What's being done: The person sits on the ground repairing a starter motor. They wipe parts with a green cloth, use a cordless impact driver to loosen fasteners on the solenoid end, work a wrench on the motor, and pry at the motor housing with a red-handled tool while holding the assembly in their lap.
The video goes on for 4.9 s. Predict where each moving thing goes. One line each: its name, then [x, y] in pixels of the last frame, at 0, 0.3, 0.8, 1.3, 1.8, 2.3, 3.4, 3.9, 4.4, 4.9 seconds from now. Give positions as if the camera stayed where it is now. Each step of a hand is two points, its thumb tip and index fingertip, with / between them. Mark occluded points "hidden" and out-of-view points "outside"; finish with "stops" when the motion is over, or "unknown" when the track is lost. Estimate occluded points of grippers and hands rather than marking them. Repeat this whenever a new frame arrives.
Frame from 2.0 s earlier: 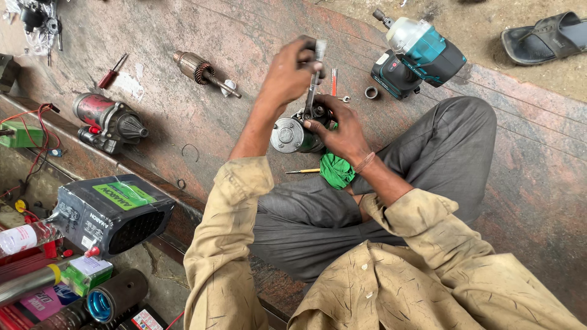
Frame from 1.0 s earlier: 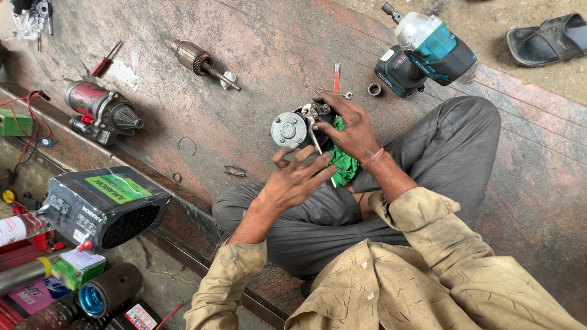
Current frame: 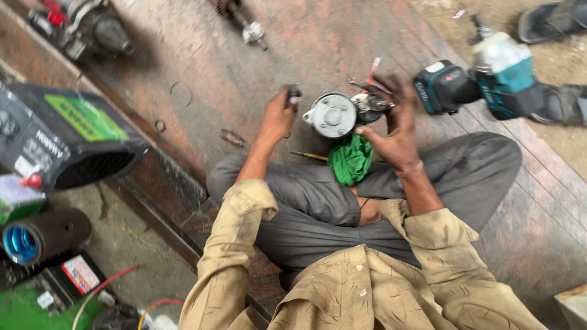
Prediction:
black and silver starter motor: [343, 115] [352, 114] [360, 113] [366, 97] [344, 95] [316, 102] [320, 109] [327, 116] stops
long steel combination wrench: [293, 101] [291, 107] [289, 116] stops
green cloth: [350, 159] [350, 159] [350, 159] [350, 159] [350, 159] [348, 156] [402, 131] stops
left hand: [293, 99]/[296, 90] [306, 121]/[307, 111] [342, 146]/[350, 93] [356, 131]/[346, 93] [344, 115]/[336, 88] [297, 84]/[318, 92] [311, 90]/[322, 103] [332, 103]/[319, 103] [337, 107]/[316, 103] [334, 110]/[308, 91]
right hand: [355, 128]/[380, 84] [358, 127]/[373, 90] [366, 124]/[375, 92] [373, 115]/[386, 82] [363, 91]/[372, 74] [342, 174]/[369, 132] [364, 107]/[361, 98] [367, 103]/[354, 105] [370, 115]/[361, 111] [361, 119]/[362, 115]

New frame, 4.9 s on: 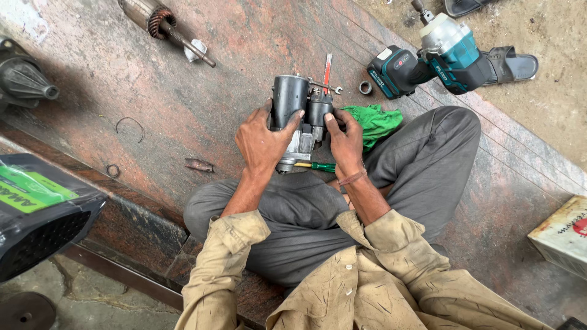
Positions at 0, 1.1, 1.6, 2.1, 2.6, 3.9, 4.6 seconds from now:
red hacksaw blade: [327, 72] hidden [365, 68] [345, 129] [345, 99] [343, 96] [338, 99]
left hand: [302, 115]/[270, 101] [313, 90]/[294, 74] [311, 89]/[293, 77] [314, 87]/[294, 74] [319, 86]/[296, 74] [320, 87]/[295, 84] [319, 86]/[294, 84]
right hand: [328, 117]/[327, 113] [344, 73]/[345, 69] [397, 65]/[401, 51] [346, 150]/[341, 142] [323, 124]/[329, 119] [321, 127]/[331, 119] [318, 129]/[331, 123]

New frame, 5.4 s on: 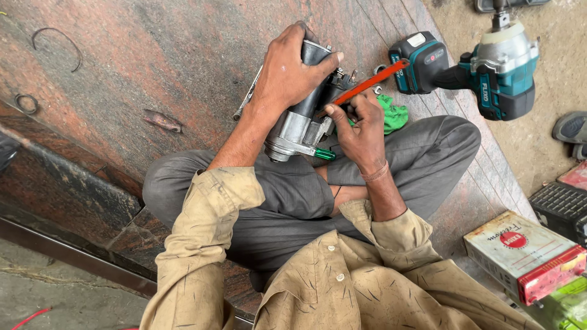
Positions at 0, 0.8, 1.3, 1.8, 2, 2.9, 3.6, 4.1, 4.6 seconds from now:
red hacksaw blade: [365, 85] [364, 83] [360, 78] [359, 87] [358, 91] [358, 82] [358, 77] [351, 75] [348, 76]
left hand: [337, 58]/[306, 49] [336, 58]/[304, 46] [334, 57]/[303, 44] [332, 56]/[302, 46] [332, 55]/[303, 43] [331, 55]/[303, 45] [329, 52]/[300, 44] stops
right hand: [325, 110]/[349, 116] [326, 105]/[342, 108] [324, 102]/[338, 102] [323, 108]/[335, 107] [323, 112]/[336, 111] [324, 103]/[336, 100] [324, 98]/[334, 95] [319, 102]/[333, 95] [317, 106]/[329, 96]

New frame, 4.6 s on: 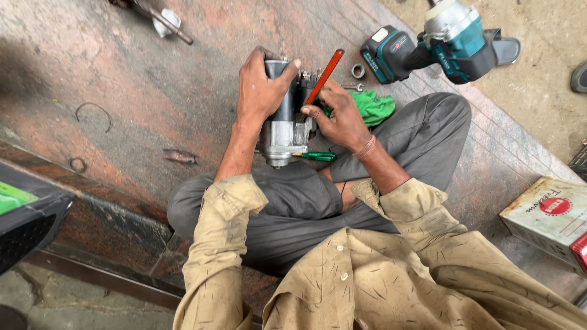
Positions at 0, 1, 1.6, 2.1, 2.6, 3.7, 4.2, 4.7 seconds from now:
red hacksaw blade: [323, 81] [325, 86] [322, 76] [315, 83] [327, 83] [325, 123] [325, 103] [321, 98]
right hand: [302, 113]/[312, 102] [303, 115]/[312, 103] [303, 110]/[311, 97] [301, 117]/[307, 104] [305, 116]/[311, 104] [304, 142]/[310, 135] [305, 129]/[312, 123] [302, 128]/[311, 120]

